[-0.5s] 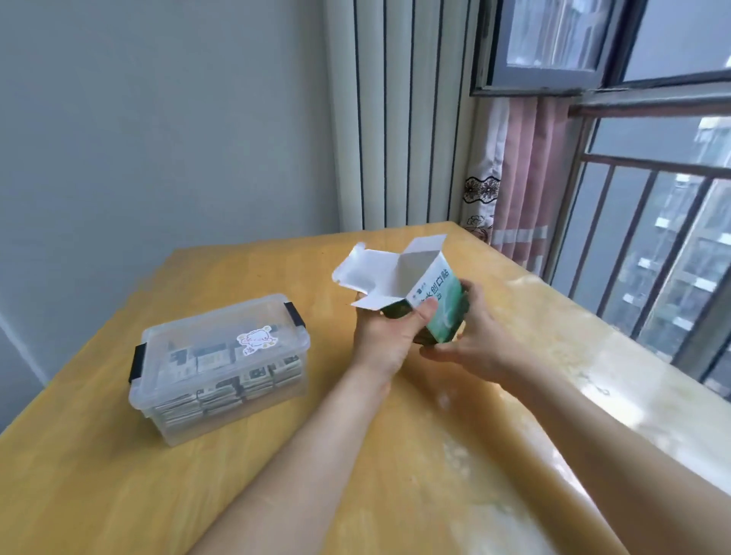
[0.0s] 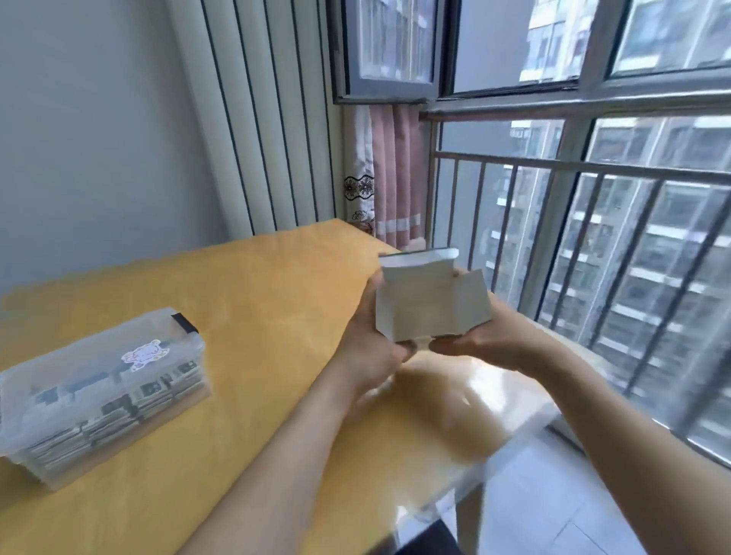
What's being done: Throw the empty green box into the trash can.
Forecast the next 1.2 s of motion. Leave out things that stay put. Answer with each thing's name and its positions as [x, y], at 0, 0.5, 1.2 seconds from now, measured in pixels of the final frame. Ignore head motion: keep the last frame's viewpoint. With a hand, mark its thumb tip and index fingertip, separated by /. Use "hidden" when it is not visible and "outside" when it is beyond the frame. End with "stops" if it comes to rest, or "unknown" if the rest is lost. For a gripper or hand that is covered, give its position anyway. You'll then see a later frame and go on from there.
green and white cardboard box: [423, 303] outside outside
left hand: [428, 346]/[406, 271] outside/[697, 390] outside
right hand: [427, 350]/[424, 284] outside/[724, 411] outside

